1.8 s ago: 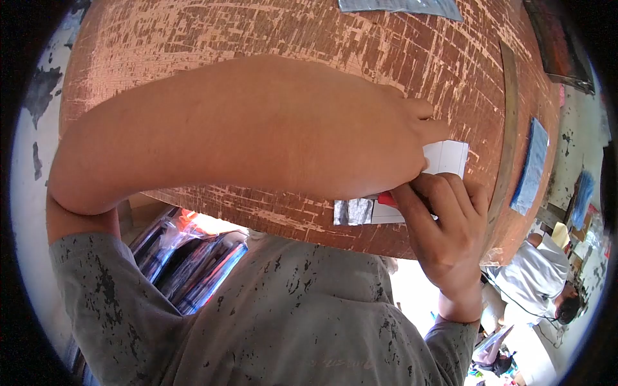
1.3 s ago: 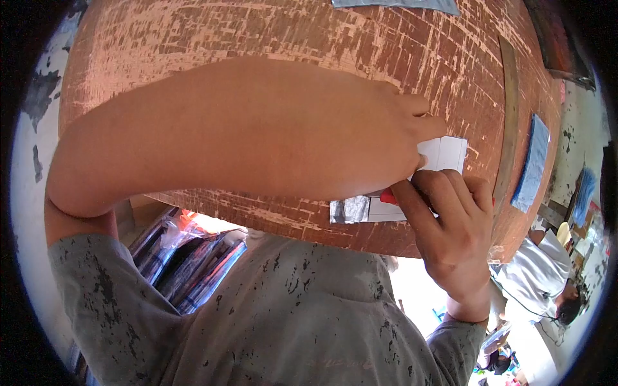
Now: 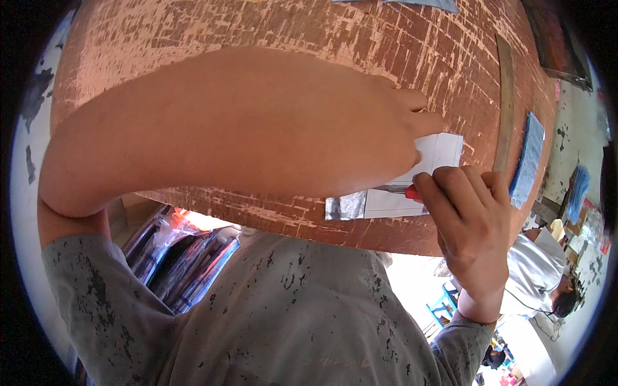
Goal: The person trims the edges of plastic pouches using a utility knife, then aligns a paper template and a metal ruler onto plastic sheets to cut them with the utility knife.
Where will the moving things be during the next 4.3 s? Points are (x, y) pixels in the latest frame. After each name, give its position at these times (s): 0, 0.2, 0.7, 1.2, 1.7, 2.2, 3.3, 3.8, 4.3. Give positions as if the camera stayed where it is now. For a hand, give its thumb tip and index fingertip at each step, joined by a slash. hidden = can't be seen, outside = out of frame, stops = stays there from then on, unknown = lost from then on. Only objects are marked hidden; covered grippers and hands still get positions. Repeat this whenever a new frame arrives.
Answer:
red utility knife: (411, 192) (414, 192) (414, 193) (468, 251) (468, 256) (487, 261) (485, 247) (479, 260) (472, 269)
white paper template: (417, 168) (417, 169) (412, 171) (399, 150) (408, 86) (236, 18) (231, 19) stops
translucent plastic sheet: (346, 207) (346, 207) (346, 207) (346, 207) (346, 207) (346, 207) (404, 178) (405, 165) (411, 164)
left hand: (383, 171)/(399, 151) (383, 173)/(400, 151) (361, 159)/(397, 148) (355, 151)/(426, 137) (356, 116)/(422, 64) (216, 122)/(204, 52) (323, 218)/(362, 134) (328, 208)/(365, 122) (363, 224)/(399, 159)
right hand: (429, 211)/(426, 180) (431, 210)/(428, 179) (430, 215)/(432, 186) (467, 259)/(477, 243) (460, 255)/(471, 247) (472, 250)/(486, 243) (474, 238)/(493, 228) (465, 252)/(486, 242) (460, 261)/(481, 253)

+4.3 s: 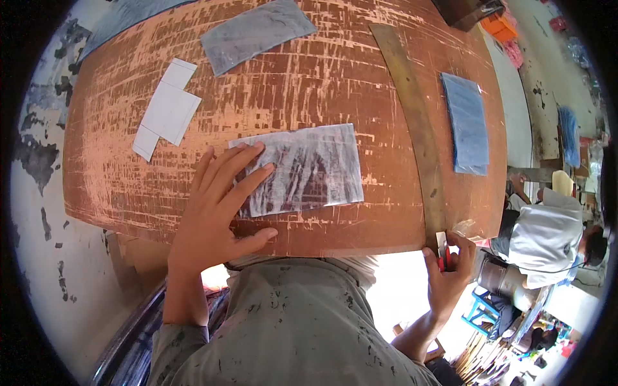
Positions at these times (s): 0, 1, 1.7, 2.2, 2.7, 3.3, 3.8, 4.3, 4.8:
red utility knife: (444, 256) (425, 284) (399, 288) (387, 287) (388, 288) (387, 286) (388, 287) (389, 284) (431, 276)
translucent plastic sheet: (299, 170) (324, 158) (360, 154) stops
brass-colored metal ruler: (424, 141) (418, 185) (346, 178) (338, 178) (339, 173) (334, 172) (340, 169) (339, 169) (336, 172)
left hand: (270, 228)/(269, 167) (313, 208)/(327, 176) (328, 206)/(336, 151) (338, 209)/(343, 151) (340, 211)/(342, 150) unknown
right hand: (426, 252)/(449, 236) (402, 292)/(402, 279) (376, 300)/(382, 289) (365, 298)/(378, 290) (366, 300)/(378, 291) (367, 302)/(378, 291) (369, 303)/(381, 292) (372, 305)/(373, 287) (424, 293)/(409, 269)

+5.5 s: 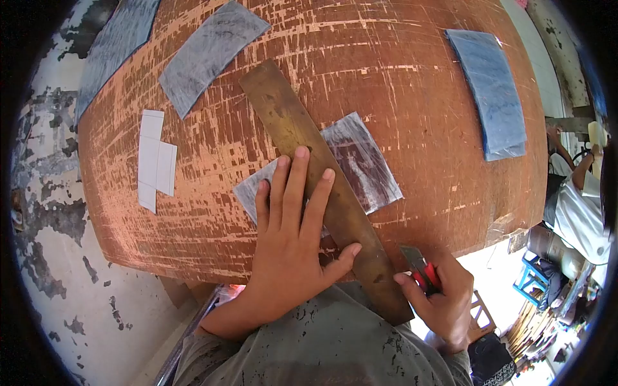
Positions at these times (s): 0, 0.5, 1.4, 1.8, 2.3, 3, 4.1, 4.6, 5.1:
red utility knife: (425, 275) (423, 294) (427, 291) (426, 290) (426, 289) (459, 273) (404, 223) (415, 226) (380, 223)
brass-colored metal ruler: (333, 190) (332, 188) (332, 190) (331, 191) (327, 190) (333, 191) (340, 208) (336, 202) (335, 191)
right hand: (398, 278)/(418, 266) (399, 302)/(416, 291) (398, 301)/(413, 291) (396, 303)/(415, 294) (396, 301)/(417, 295) (435, 284)/(439, 272) (392, 238)/(407, 193) (406, 242)/(415, 214) (375, 236)/(387, 231)

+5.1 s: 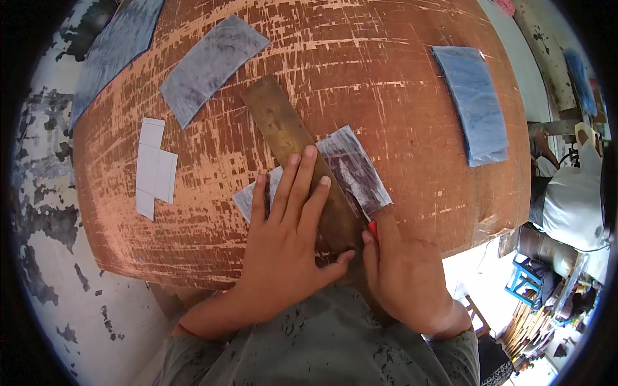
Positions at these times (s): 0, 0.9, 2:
left hand: (343, 255)/(323, 183) (344, 254)/(314, 167) (344, 254)/(315, 164)

